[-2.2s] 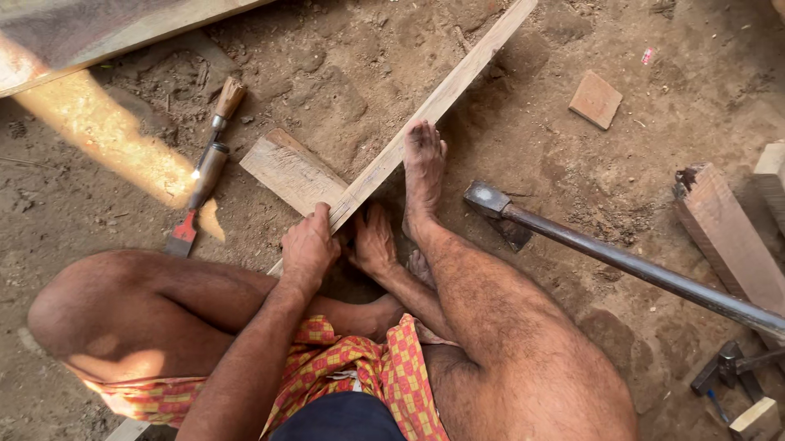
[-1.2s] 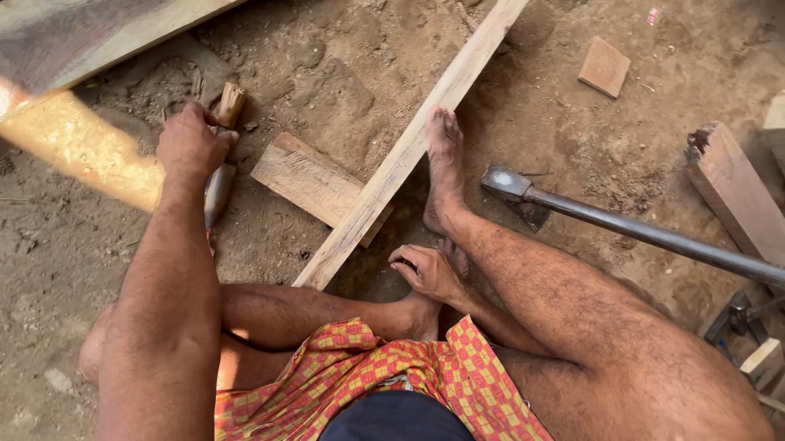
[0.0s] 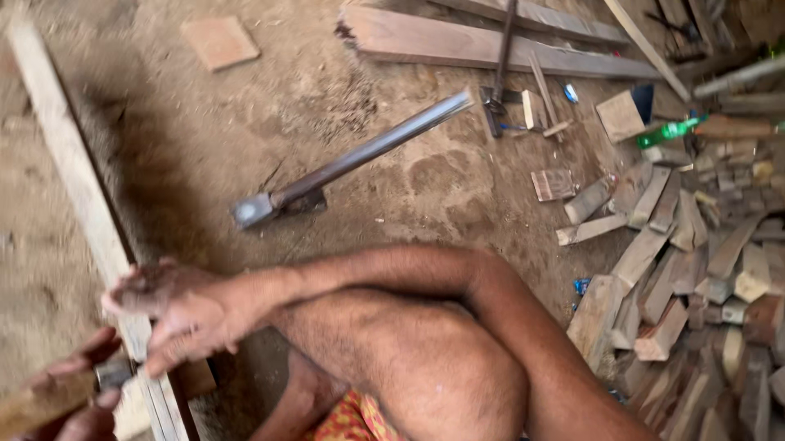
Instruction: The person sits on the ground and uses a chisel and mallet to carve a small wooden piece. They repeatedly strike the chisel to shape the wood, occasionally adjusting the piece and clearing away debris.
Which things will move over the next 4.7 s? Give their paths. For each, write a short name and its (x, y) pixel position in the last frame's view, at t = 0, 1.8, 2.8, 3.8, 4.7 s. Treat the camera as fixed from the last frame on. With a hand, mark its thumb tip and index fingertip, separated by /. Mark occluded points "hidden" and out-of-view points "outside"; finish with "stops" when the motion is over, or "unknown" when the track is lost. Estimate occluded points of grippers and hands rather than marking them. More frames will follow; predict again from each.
wooden-handled narrow chisel: (92, 385) (110, 294) (108, 404) (126, 386) (126, 405)
long-handled adze hammer: (343, 165) (343, 165) (334, 228) (337, 216) (333, 158)
left hand: (106, 387)/(84, 369) (3, 313)/(49, 338) (189, 347)/(172, 351) (184, 331)/(163, 334) (192, 353)/(172, 351)
right hand: (163, 368)/(163, 360) (227, 287)/(220, 301) (173, 313)/(137, 271) (176, 290)/(146, 257) (234, 303)/(208, 296)

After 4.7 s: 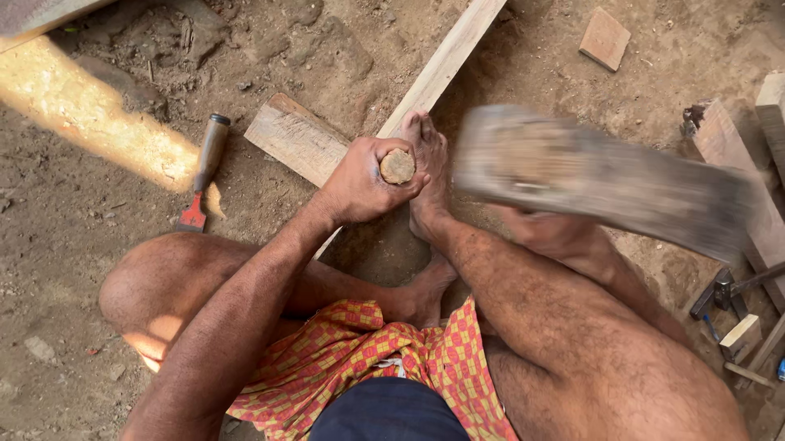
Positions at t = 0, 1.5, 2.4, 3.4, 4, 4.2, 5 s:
wooden-handled narrow chisel: (396, 168) (409, 155) (403, 167) (414, 185) (397, 166) (391, 188) (365, 171)
long-handled adze hammer: (577, 184) (583, 199) (591, 201) (607, 201) (469, 157) (526, 194) (552, 194)
left hand: (422, 185)/(411, 170) (427, 178)/(416, 147) (436, 185)/(417, 172) (436, 191)/(417, 186) (423, 186)/(428, 163) (429, 191)/(413, 186) (408, 161)/(385, 167)
right hand: (493, 192)/(497, 170) (535, 183)/(543, 182) (424, 142)/(439, 115) (393, 154)/(416, 117) (450, 199)/(457, 166) (448, 179)/(456, 144) (417, 118)/(422, 108)

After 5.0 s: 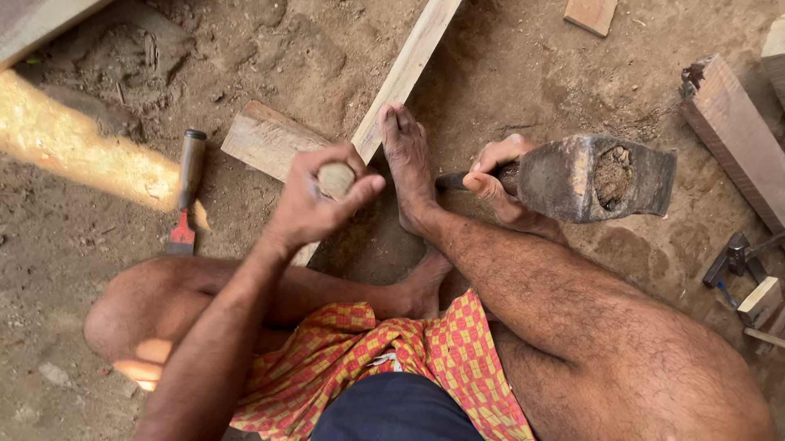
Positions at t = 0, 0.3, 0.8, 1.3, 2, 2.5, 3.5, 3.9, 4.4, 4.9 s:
wooden-handled narrow chisel: (335, 180) (332, 158) (364, 154) (367, 155) (367, 144) (368, 170) (340, 169) (363, 197) (354, 225) (361, 153)
long-handled adze hammer: (546, 180) (560, 179) (567, 178) (568, 176) (571, 177) (608, 155) (430, 125) (539, 180) (545, 190) (563, 190)
left hand: (378, 165)/(356, 174) (379, 163)/(355, 151) (408, 167)/(382, 155) (412, 168)/(390, 153) (404, 166)/(388, 158) (390, 181)/(374, 171) (373, 191)/(371, 171) (380, 199)/(369, 205) (399, 236)/(376, 236) (403, 171)/(383, 162)
right hand: (390, 118)/(400, 105) (394, 120)/(402, 112) (407, 130)/(416, 108) (500, 177)/(512, 165) (506, 174)/(519, 161) (564, 136)/(583, 116) (387, 138)/(392, 113) (385, 138)/(392, 127) (390, 135)/(392, 127) (391, 142)/(395, 130)

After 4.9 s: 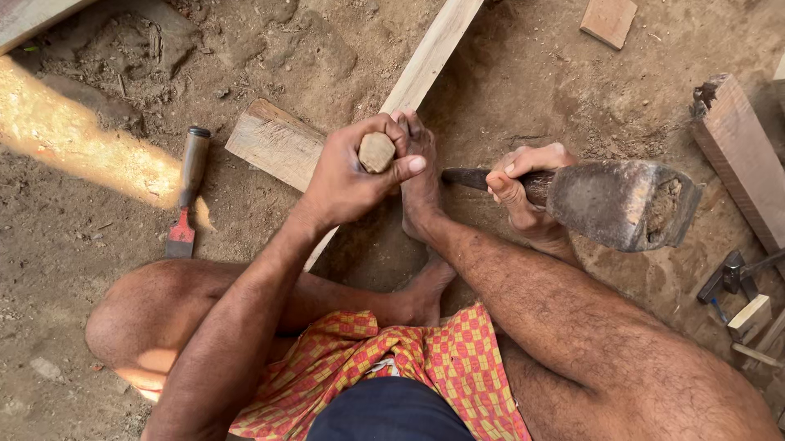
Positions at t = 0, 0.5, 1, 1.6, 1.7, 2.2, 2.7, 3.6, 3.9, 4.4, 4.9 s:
wooden-handled narrow chisel: (375, 153) (386, 168) (387, 156) (389, 164) (396, 168) (399, 170) (393, 155) (376, 189) (406, 170) (406, 151) (367, 173)
long-handled adze hammer: (570, 196) (568, 191) (576, 195) (570, 183) (571, 182) (582, 177) (575, 120) (492, 155) (558, 190) (552, 214) (532, 231)
left hand: (417, 173)/(396, 163) (421, 185)/(405, 176) (429, 166)/(406, 156) (421, 176)/(401, 170) (428, 184)/(407, 174) (427, 179)/(404, 173) (419, 172)/(411, 153) (421, 188)/(404, 187) (450, 155)/(425, 149) (429, 140)/(415, 144) (422, 140)/(399, 135)
right hand: (402, 140)/(405, 128) (487, 168)/(515, 155) (503, 177)/(527, 164) (496, 171)/(515, 158) (501, 169)/(519, 156) (527, 159)/(541, 148) (410, 152)/(418, 118) (452, 201)/(468, 174) (472, 172)/(494, 157) (425, 143)/(436, 117) (411, 159)/(407, 146)

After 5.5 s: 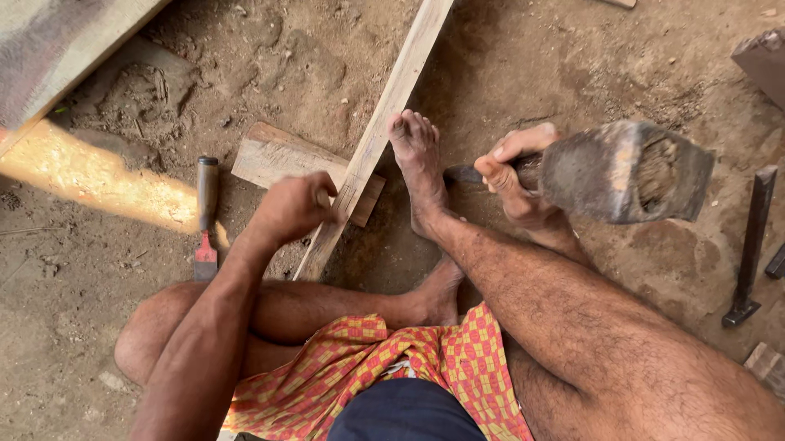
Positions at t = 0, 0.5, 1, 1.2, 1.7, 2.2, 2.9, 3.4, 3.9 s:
wooden-handled narrow chisel: (321, 197) (327, 187) (333, 194) (335, 195) (341, 192) (340, 202) (338, 216) (335, 206) (254, 215)
long-handled adze hammer: (570, 173) (586, 151) (598, 148) (595, 150) (584, 145) (442, 172) (454, 154) (575, 168) (573, 143)
long pale wooden strip: (372, 147) (372, 147) (372, 147) (372, 147) (372, 147) (372, 147) (372, 147) (372, 147) (362, 118)
left hand: (347, 196)/(330, 173) (372, 188)/(345, 190) (376, 198)/(351, 197) (375, 200)/(351, 197) (380, 202)/(360, 196) (366, 216)/(364, 191) (367, 214)/(364, 191) (381, 217)/(364, 215) (355, 207)/(316, 189)
right hand: (399, 122)/(400, 126) (386, 122)/(396, 108) (391, 135)/(397, 98) (390, 143)/(392, 98) (374, 148)/(383, 100) (379, 173)/(372, 124) (392, 138)/(402, 104) (386, 122)/(393, 101) (380, 103)/(387, 91)

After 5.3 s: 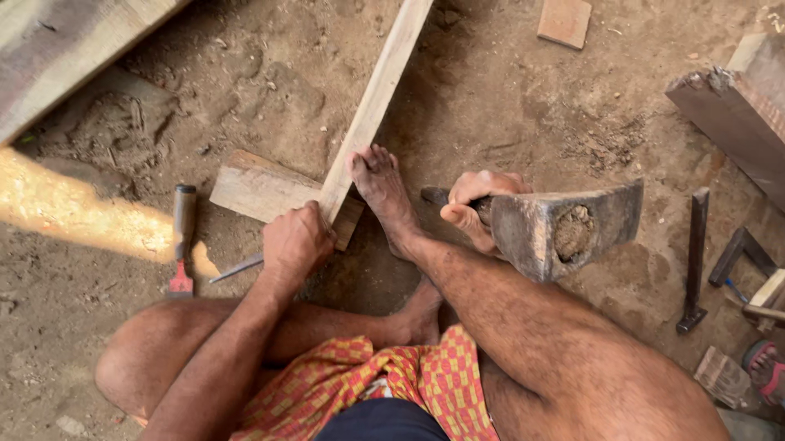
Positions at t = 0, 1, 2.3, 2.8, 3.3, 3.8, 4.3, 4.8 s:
wooden-handled narrow chisel: (255, 261) (357, 183) (367, 172) (357, 180) (359, 160) (376, 145) (381, 158) (350, 215)
long-handled adze hammer: (527, 220) (538, 215) (564, 184) (455, 159) (443, 125) (605, 81) (597, 148) (458, 166)
long pale wooden strip: (352, 156) (345, 129) stops
left hand: (334, 228)/(311, 219) (398, 194)/(373, 189) (400, 174)/(383, 174) (392, 183)/(386, 167) (385, 168)/(373, 154) (397, 152)/(382, 155) (402, 177)/(385, 179) (395, 186)/(378, 175)
right hand: (362, 175)/(354, 152) (358, 168)/(364, 151) (518, 179)/(537, 162) (405, 181)/(408, 148) (381, 173)/(389, 153) (387, 180)/(394, 153) (377, 166)/(387, 146) (432, 197)/(438, 182)

